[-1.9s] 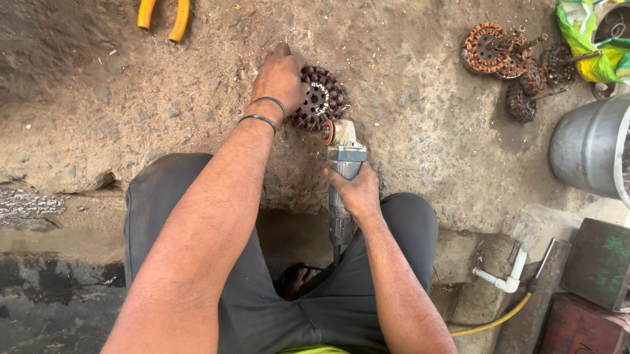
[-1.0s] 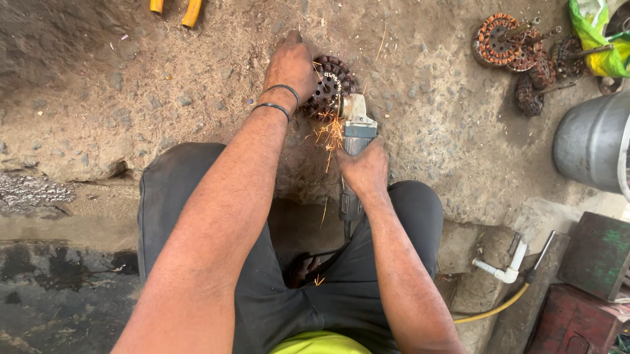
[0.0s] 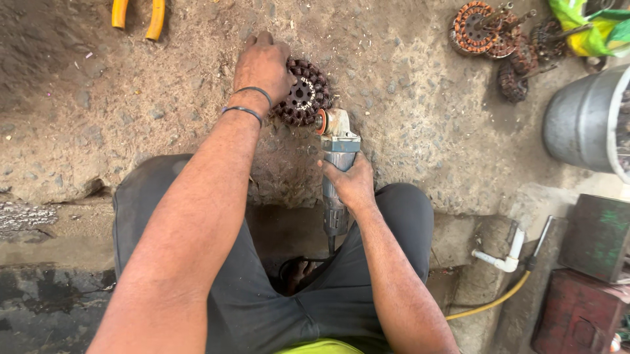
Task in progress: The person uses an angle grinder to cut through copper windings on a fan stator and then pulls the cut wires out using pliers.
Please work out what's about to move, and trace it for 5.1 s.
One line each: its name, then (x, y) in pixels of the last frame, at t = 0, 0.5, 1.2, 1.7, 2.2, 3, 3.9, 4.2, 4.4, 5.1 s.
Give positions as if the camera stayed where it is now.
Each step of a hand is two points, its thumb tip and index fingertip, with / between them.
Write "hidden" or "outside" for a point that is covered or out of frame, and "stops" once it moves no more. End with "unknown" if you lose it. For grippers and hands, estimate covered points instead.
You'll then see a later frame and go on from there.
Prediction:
angle grinder: (339, 169) (341, 172) (341, 159) (348, 151) (341, 162) (335, 173) (332, 156) (333, 156) (342, 160) (336, 168)
right hand: (322, 163)/(338, 158) (322, 167)/(342, 162) (325, 159)/(347, 150) (332, 146)/(343, 142) (324, 159)/(339, 152) (317, 170)/(336, 166) (316, 159)/(343, 151) (313, 151)/(337, 144) (324, 153)/(336, 150) (317, 165)/(337, 159)

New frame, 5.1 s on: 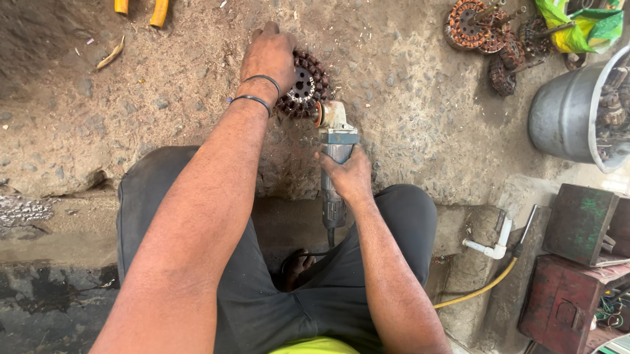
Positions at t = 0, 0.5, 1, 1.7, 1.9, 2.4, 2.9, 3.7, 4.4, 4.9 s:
angle grinder: (337, 160) (344, 165) (339, 164) (343, 143) (348, 148) (346, 158) (342, 160) (344, 145) (354, 160) (338, 165)
left hand: (282, 76)/(289, 57) (283, 69)/(294, 50) (282, 69)/(292, 52) (284, 61)/(292, 46) (291, 74)/(286, 44) (276, 72)/(289, 55) (279, 65)/(285, 52) (281, 63)/(289, 51) (281, 70)/(285, 53) (277, 59)/(284, 53)
right hand: (318, 156)/(338, 152) (328, 160)/(345, 156) (322, 162)/(344, 152) (321, 139)/(349, 129) (332, 143)/(340, 138) (329, 157)/(342, 149) (326, 159)/(341, 152) (326, 146)/(352, 137) (341, 155)/(353, 148) (321, 163)/(337, 158)

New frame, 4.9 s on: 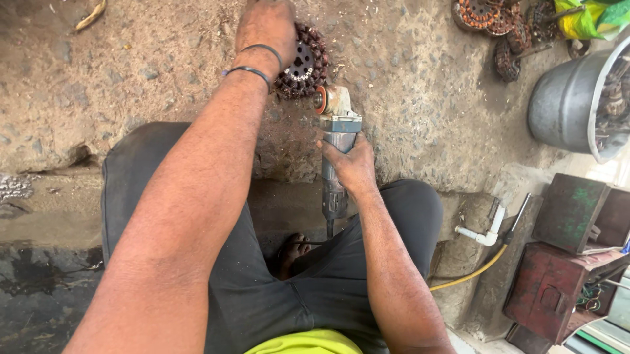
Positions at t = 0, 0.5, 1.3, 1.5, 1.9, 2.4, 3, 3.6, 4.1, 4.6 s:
angle grinder: (338, 148) (337, 142) (339, 123) (349, 129) (340, 143) (339, 140) (337, 136) (342, 127) (346, 146) (340, 143)
left hand: (276, 32)/(283, 25) (279, 24)/(283, 19) (283, 41)/(281, 19) (280, 42)/(282, 25) (283, 48)/(292, 33) (275, 39)/(281, 18) (277, 41)/(284, 24) (279, 45)/(279, 24) (274, 48)/(293, 25) (289, 51)/(279, 18)
right hand: (321, 146)/(336, 140) (320, 139)/(341, 130) (323, 123)/(339, 116) (334, 123)/(348, 116) (325, 142)/(339, 136) (321, 138)/(337, 131) (319, 134)/(346, 123) (325, 127)/(336, 121) (329, 141)/(342, 133) (324, 140)/(338, 133)

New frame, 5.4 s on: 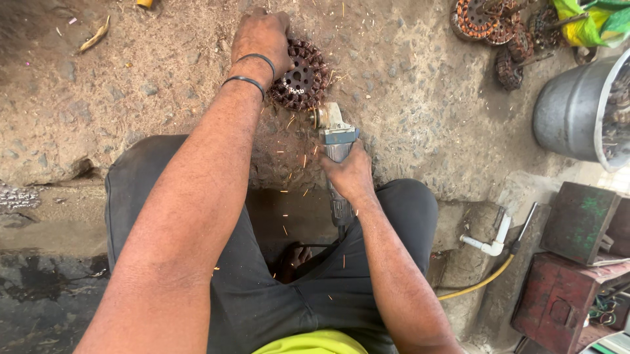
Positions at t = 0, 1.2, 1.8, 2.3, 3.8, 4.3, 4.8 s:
angle grinder: (339, 159) (340, 137) (346, 157) (340, 154) (344, 132) (368, 141) (369, 127)
left hand: (290, 65)/(282, 32) (289, 61)/(284, 38) (277, 61)/(293, 37) (277, 54)/(281, 39) (277, 16)/(263, 5) (320, 149)/(334, 126) (338, 188)/(369, 148)
right hand: (323, 158)/(343, 148) (322, 138)/(347, 127) (329, 154)/(343, 147) (321, 151)/(341, 143) (321, 128)/(344, 117) (372, 120)/(370, 121) (362, 109)/(358, 111)

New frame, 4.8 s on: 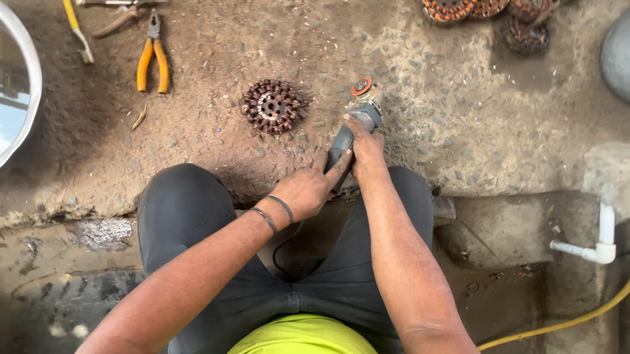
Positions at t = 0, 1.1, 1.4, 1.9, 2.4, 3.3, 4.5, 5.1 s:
copper-wound fan stator: (271, 106) (271, 106) (271, 106) (271, 106) (271, 106) (280, 108) outside outside
angle grinder: (351, 133) (356, 120) (353, 120) (348, 126) stops
left hand: (328, 193)/(348, 151) (346, 170)/(321, 133) (336, 170)/(321, 127) (301, 172)/(291, 163) (268, 156)/(255, 143) (287, 142)/(285, 77) outside outside
right hand: (347, 119)/(354, 123) (339, 123)/(352, 134) (334, 127)/(351, 137) (337, 124)/(353, 132) (371, 108)/(382, 116) (380, 162)/(397, 144) outside (377, 241)/(400, 239)

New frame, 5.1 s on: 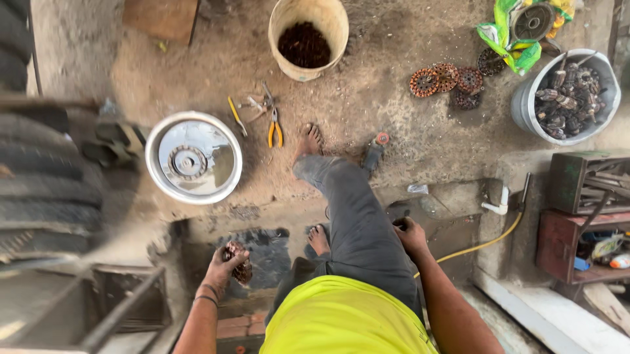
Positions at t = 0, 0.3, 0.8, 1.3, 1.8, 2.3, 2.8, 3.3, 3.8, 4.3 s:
copper-wound fan stator: (237, 263) (192, 175) outside outside outside (278, 15) outside outside outside outside
left hand: (249, 250)/(231, 241) (208, 166)/(202, 160) outside outside outside (290, 8)/(283, 26) outside/(333, 3) outside/(324, 2) outside/(316, 16) outside
right hand: (387, 222)/(393, 220) (396, 190)/(398, 192) (369, 90)/(374, 95) (197, 2)/(206, 11) outside (285, 62)/(282, 65) (309, 97)/(312, 101) (279, 103)/(289, 111) (262, 2)/(292, 33) (284, 21)/(306, 3)

